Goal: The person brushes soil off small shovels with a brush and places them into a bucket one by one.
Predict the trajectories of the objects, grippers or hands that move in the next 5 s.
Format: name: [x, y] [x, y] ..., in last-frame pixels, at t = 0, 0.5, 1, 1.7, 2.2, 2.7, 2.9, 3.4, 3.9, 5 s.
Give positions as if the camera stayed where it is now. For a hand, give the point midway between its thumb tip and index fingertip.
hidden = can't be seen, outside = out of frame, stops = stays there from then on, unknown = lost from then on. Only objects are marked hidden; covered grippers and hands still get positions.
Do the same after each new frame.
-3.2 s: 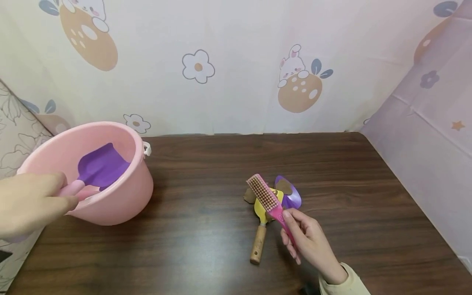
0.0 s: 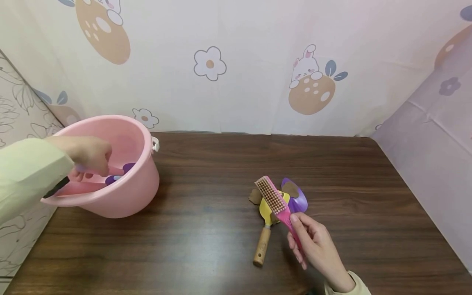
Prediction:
left hand: [110, 175] [107, 169] [121, 160] [152, 151] [194, 193] [212, 213] [219, 220] [232, 233] [242, 245] [265, 252]

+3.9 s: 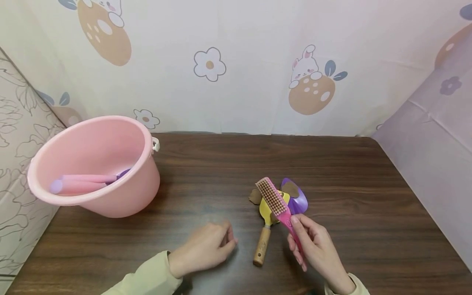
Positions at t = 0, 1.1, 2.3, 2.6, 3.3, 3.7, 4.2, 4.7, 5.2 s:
pink scrub brush: [281, 211] [282, 211] [281, 210] [282, 211] [278, 212] [263, 221] [263, 223] [267, 216] [273, 210]
yellow shovel with wooden handle: [267, 219] [267, 219] [266, 217] [259, 211] [243, 210] [236, 209] [235, 213] [238, 215] [240, 215]
left hand: [241, 244] [264, 252] [271, 241] [266, 239] [249, 238] [244, 239] [242, 243] stops
right hand: [299, 230] [300, 229] [300, 228] [301, 228] [298, 229] [284, 236] [282, 236] [286, 229] [294, 223]

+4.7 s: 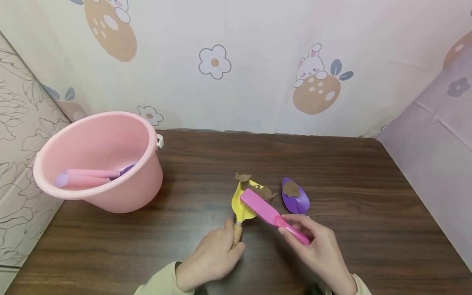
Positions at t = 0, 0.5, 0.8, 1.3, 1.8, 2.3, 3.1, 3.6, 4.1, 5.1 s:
pink scrub brush: [270, 215] [277, 209] [297, 195] [269, 214] [262, 217] [270, 209] [279, 201] [264, 217] [279, 204] [288, 200]
yellow shovel with wooden handle: [241, 213] [243, 213] [245, 216] [246, 219] [247, 223] [250, 224] [242, 218] [237, 215] [244, 220] [246, 216]
left hand: [246, 243] [245, 243] [243, 249] [247, 250] [249, 252] [250, 259] [241, 252] [239, 247] [243, 258] [242, 252]
right hand: [290, 228] [297, 223] [312, 213] [290, 228] [281, 231] [288, 222] [299, 217] [285, 231] [299, 220] [307, 216]

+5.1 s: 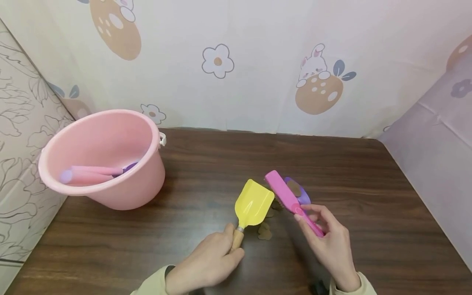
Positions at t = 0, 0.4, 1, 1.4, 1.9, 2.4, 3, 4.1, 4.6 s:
pink scrub brush: [289, 199] [274, 218] [269, 227] [288, 207] [289, 209] [267, 234] [287, 216] [296, 199] [294, 202]
yellow shovel with wooden handle: [248, 215] [248, 210] [250, 214] [254, 224] [254, 219] [255, 215] [259, 220] [239, 204] [207, 184]
left hand: [244, 250] [244, 248] [246, 252] [246, 261] [248, 257] [252, 252] [251, 258] [234, 239] [208, 220]
right hand: [308, 216] [289, 227] [283, 232] [306, 226] [306, 226] [278, 245] [296, 226] [309, 214] [307, 216]

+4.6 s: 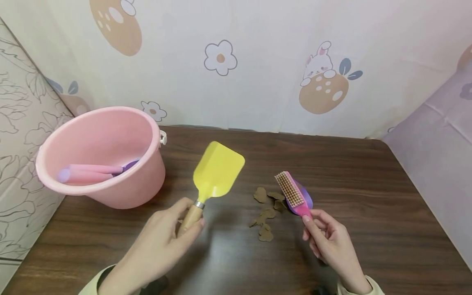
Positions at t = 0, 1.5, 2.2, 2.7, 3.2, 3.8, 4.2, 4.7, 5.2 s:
yellow shovel with wooden handle: [209, 185] [94, 144] [93, 149] [106, 155] [115, 161] [115, 166] [120, 167] [127, 165] [127, 165]
left hand: [210, 223] [90, 186] [70, 171] [85, 168] [100, 169] [99, 168] [103, 172] [107, 169] [117, 155]

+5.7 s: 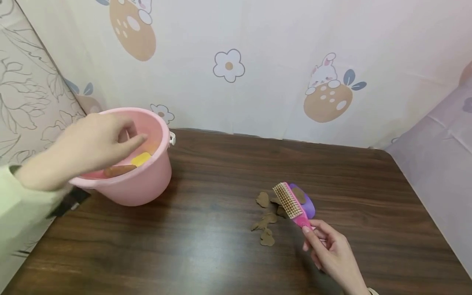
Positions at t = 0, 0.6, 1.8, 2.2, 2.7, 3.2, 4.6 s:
pink scrub brush: [297, 213] [300, 213] [322, 210] [331, 215] [350, 226] [369, 238] hidden
purple pointed trowel with pink handle: [309, 209] [309, 209] [309, 209] [309, 209] [309, 209] [324, 222] hidden
left hand: [145, 144] [212, 192] [288, 242] [301, 241] [317, 246] [332, 250] unknown
right hand: [311, 229] [315, 230] [334, 227] [345, 233] [364, 244] [382, 257] unknown

